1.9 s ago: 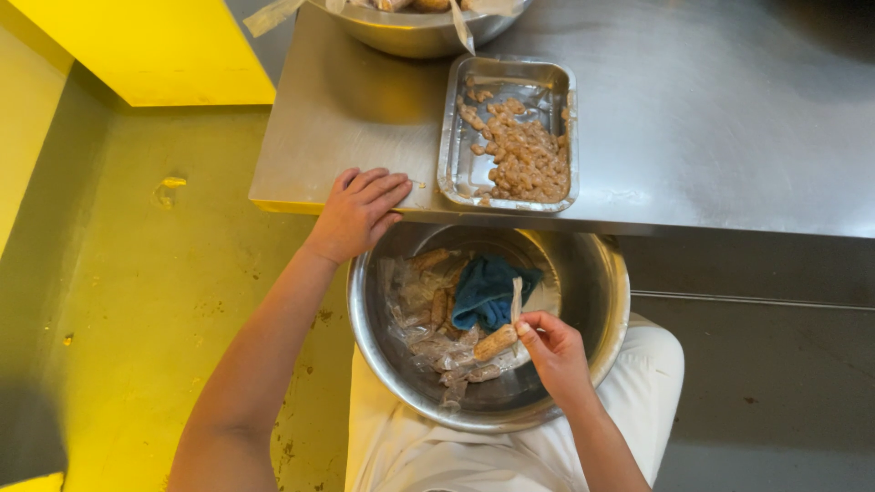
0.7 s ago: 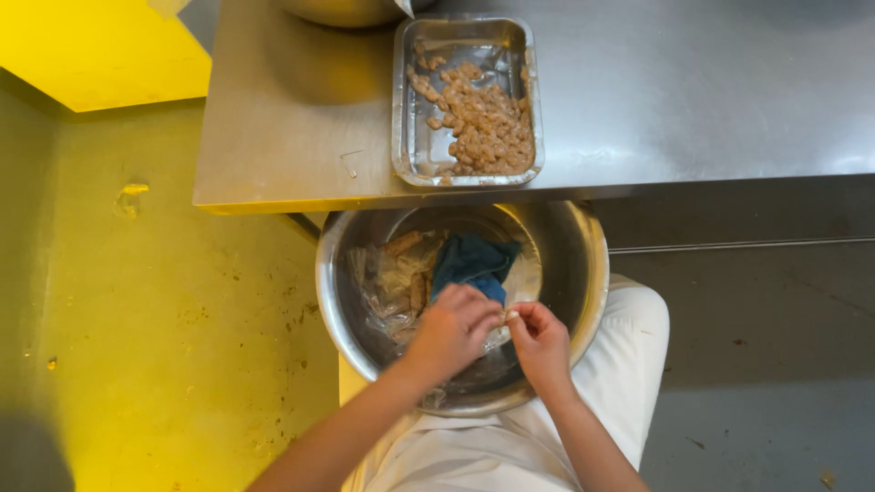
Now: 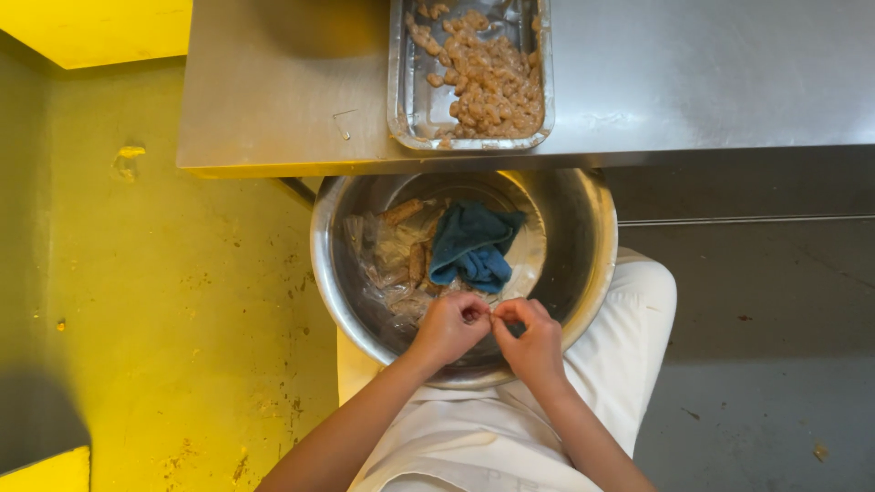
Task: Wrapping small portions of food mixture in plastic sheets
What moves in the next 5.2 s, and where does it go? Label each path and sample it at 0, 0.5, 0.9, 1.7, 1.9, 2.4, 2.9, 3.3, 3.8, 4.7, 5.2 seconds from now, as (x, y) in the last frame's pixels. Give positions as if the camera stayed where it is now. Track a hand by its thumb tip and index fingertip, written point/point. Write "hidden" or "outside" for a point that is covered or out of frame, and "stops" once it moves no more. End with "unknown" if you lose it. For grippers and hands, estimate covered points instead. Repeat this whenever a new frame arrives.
blue cloth: (473, 246) (481, 241) (516, 297) (493, 248) stops
plastic-wrapped food roll: (491, 317) (522, 321) (533, 301) hidden hidden hidden hidden hidden hidden hidden hidden
plastic-wrapped food roll: hidden hidden hidden hidden (420, 267) (429, 325) (473, 322) (502, 284) (544, 285) (480, 283) (483, 310)
left hand: (488, 320)/(488, 313) (481, 282)/(483, 274) (508, 279)/(519, 269) (394, 177)/(399, 130) (363, 260)/(364, 241) (406, 237)/(422, 250) (453, 294)/(470, 267) (488, 294)/(484, 282) (381, 186)/(417, 125) (474, 275)/(474, 264) (474, 308)/(474, 303)
right hand: (495, 320)/(496, 315) (521, 292)/(511, 289) (525, 298)/(519, 295) (398, 300)/(400, 299) (424, 267)/(419, 258) (435, 281)/(429, 290) (463, 284)/(456, 300) (502, 286)/(498, 292) (546, 288)/(537, 293) (493, 281)/(491, 274) (490, 304)/(496, 293)

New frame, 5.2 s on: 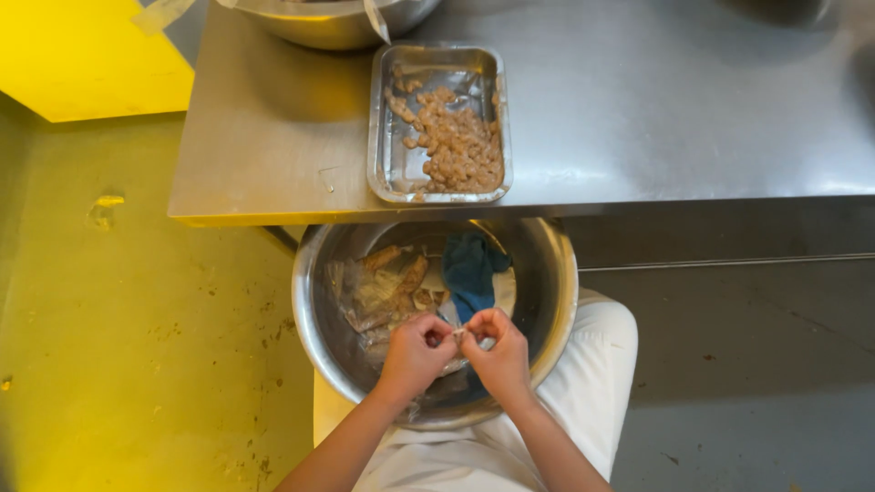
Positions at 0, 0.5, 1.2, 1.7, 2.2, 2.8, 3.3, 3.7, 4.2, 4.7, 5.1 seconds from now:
blue cloth: (472, 271) (472, 271) (494, 284) (502, 282) (488, 287) stops
plastic-wrapped food roll: (459, 342) (462, 359) (515, 351) (516, 310) (511, 322) hidden hidden hidden hidden hidden hidden
plastic-wrapped food roll: hidden hidden hidden hidden hidden hidden (490, 342) (473, 323) (453, 327) (462, 357) (476, 357)
left hand: (451, 340)/(451, 335) (453, 360)/(455, 362) (504, 329)/(505, 294) (513, 312)/(504, 286) (526, 300)/(501, 246) (425, 277)/(435, 253) (465, 337)/(459, 291) (471, 310)/(484, 310) (461, 284)/(466, 304) (417, 250)/(417, 241) (465, 342)/(477, 312)
right hand: (467, 336)/(471, 325) (468, 359)/(461, 347) (514, 322)/(507, 323) (506, 311)/(503, 316) (530, 303)/(523, 296) (438, 355)/(436, 352) (484, 322)/(466, 315) (470, 320)/(460, 338) (462, 310)/(453, 289) (464, 328)/(451, 329) (469, 327)/(453, 329)

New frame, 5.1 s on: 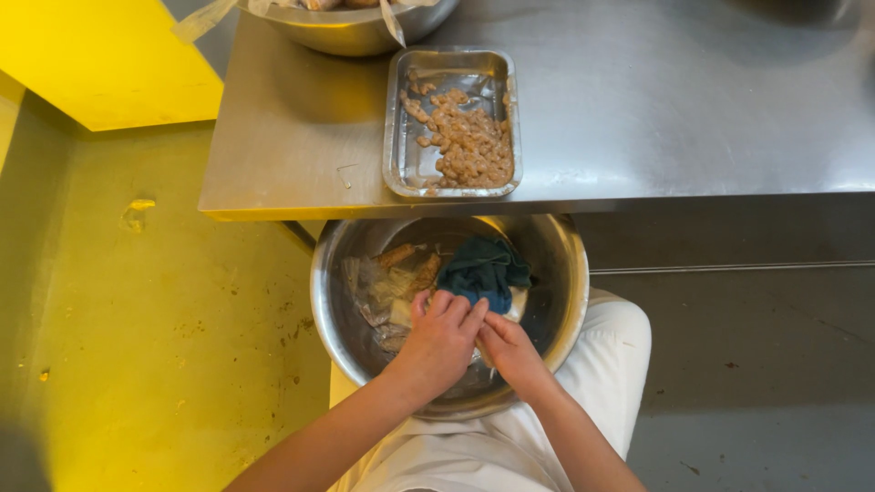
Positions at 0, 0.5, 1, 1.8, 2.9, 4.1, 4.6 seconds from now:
plastic-wrapped food roll: (483, 348) (573, 322) (480, 322) (481, 332) (498, 353) (542, 296) hidden
left hand: (473, 333)/(484, 304) (464, 229)/(454, 233) (480, 311)/(489, 316) (478, 340)/(482, 333) (495, 351)/(492, 351) (533, 278)/(527, 240) (411, 186)/(416, 149)
right hand: (476, 320)/(461, 322) (581, 334)/(568, 347) (482, 313)/(478, 315) (486, 335)/(482, 332) (499, 358)/(495, 356) (560, 276)/(551, 269) (454, 342)/(451, 347)

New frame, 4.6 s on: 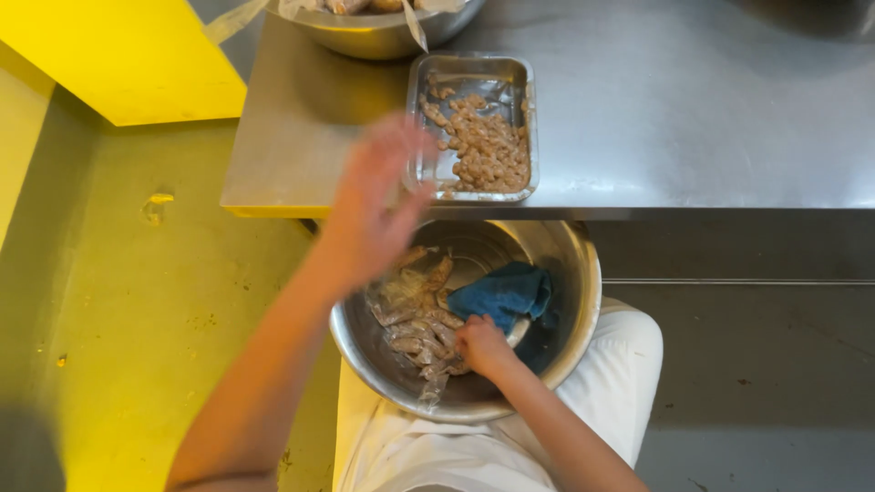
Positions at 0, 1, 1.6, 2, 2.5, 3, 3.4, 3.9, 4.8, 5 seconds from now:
plastic-wrapped food roll: hidden (488, 362) (494, 337) (589, 325) (480, 314) (453, 335) (481, 319) (493, 310) (508, 334) (505, 334)
left hand: (431, 186)/(438, 149) (437, 243)/(446, 262) (487, 341)/(485, 337) (460, 188)/(453, 188) (471, 305)/(482, 303) (473, 304)/(471, 304) (370, 214)/(369, 185) (487, 302)/(494, 302) (504, 336)/(506, 331) (495, 330)/(494, 338)
right hand: (463, 344)/(460, 349) (486, 334)/(473, 336) (495, 342)/(496, 351) (596, 331)/(576, 349) (481, 305)/(484, 307) (471, 331)/(468, 326) (512, 306)/(505, 304) (505, 302)/(501, 300) (512, 333)/(510, 330) (505, 338)/(504, 335)

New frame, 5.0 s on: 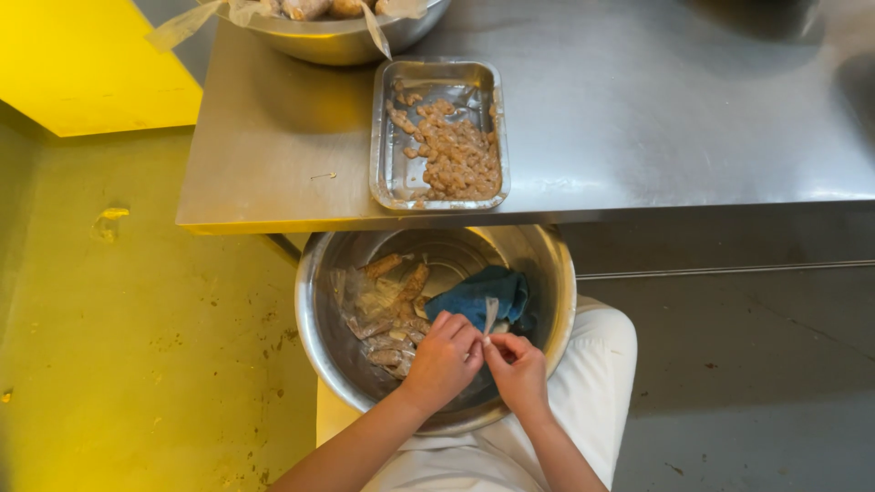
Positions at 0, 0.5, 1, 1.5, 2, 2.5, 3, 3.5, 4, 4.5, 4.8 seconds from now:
blue cloth: (479, 297) (479, 297) (479, 297) (479, 297) (497, 307) (492, 327) (494, 297) stops
plastic-wrapped food roll: (485, 342) (476, 374) (473, 362) (497, 373) (518, 360) (515, 344) hidden hidden hidden hidden hidden
plastic-wrapped food roll: hidden hidden hidden hidden hidden hidden hidden hidden (448, 341) (449, 382) (467, 369)
left hand: (476, 339)/(475, 346) (474, 361)/(469, 363) (468, 363)/(473, 363) (499, 338)/(500, 331) (476, 325)/(479, 314) (498, 289)/(502, 304) (439, 291)/(448, 279) (414, 338)/(418, 323) (455, 317)/(459, 306) (413, 270)/(425, 291) (457, 338)/(463, 322)
right hand: (486, 344)/(485, 342) (481, 359)/(492, 359) (482, 369)/(477, 368) (504, 349)/(492, 346) (524, 334)/(513, 332) (513, 335)/(507, 341) (453, 366)/(447, 360) (417, 400)/(403, 392) (449, 326)/(440, 327) (456, 353)/(443, 358) (460, 339)/(448, 348)

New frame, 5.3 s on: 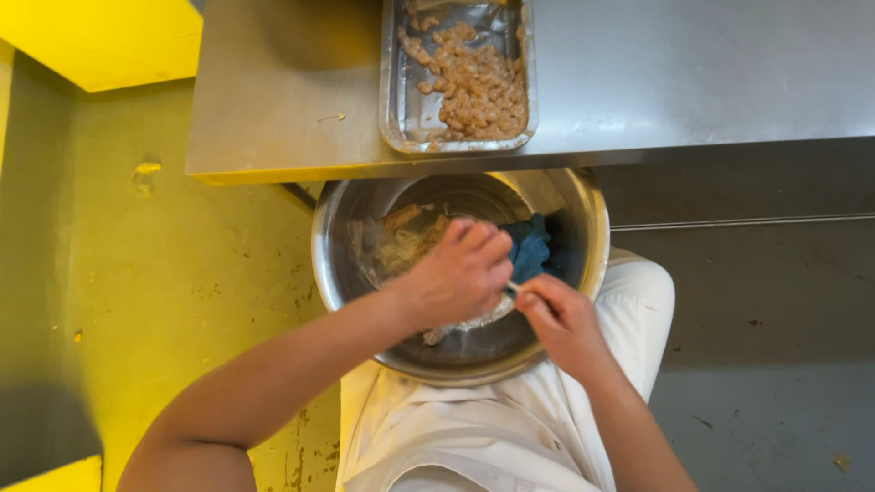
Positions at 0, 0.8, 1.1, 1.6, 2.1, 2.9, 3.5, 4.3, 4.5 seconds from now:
blue cloth: (528, 247) (528, 247) (528, 247) (528, 247) (528, 247) (528, 247) (521, 254) (547, 298) (547, 302)
plastic-wrapped food roll: (517, 290) (490, 286) (484, 285) (491, 306) (497, 320) (519, 326) (534, 320) (552, 325) (573, 326)
left hand: (496, 288)/(497, 274) (462, 296)/(459, 248) (505, 317)/(509, 338) (491, 309)/(495, 289) (490, 329)/(488, 334) (522, 280)/(522, 278) (523, 285)/(525, 268) (534, 270)/(536, 293) (542, 266)/(557, 257)
right hand: (521, 292)/(517, 305) (495, 295)/(489, 289) (516, 273)/(511, 279) (502, 314)/(498, 304) (505, 320)/(500, 309) (527, 305)/(519, 300) (546, 292)/(531, 289) (544, 324)/(537, 319) (581, 310)/(570, 310)

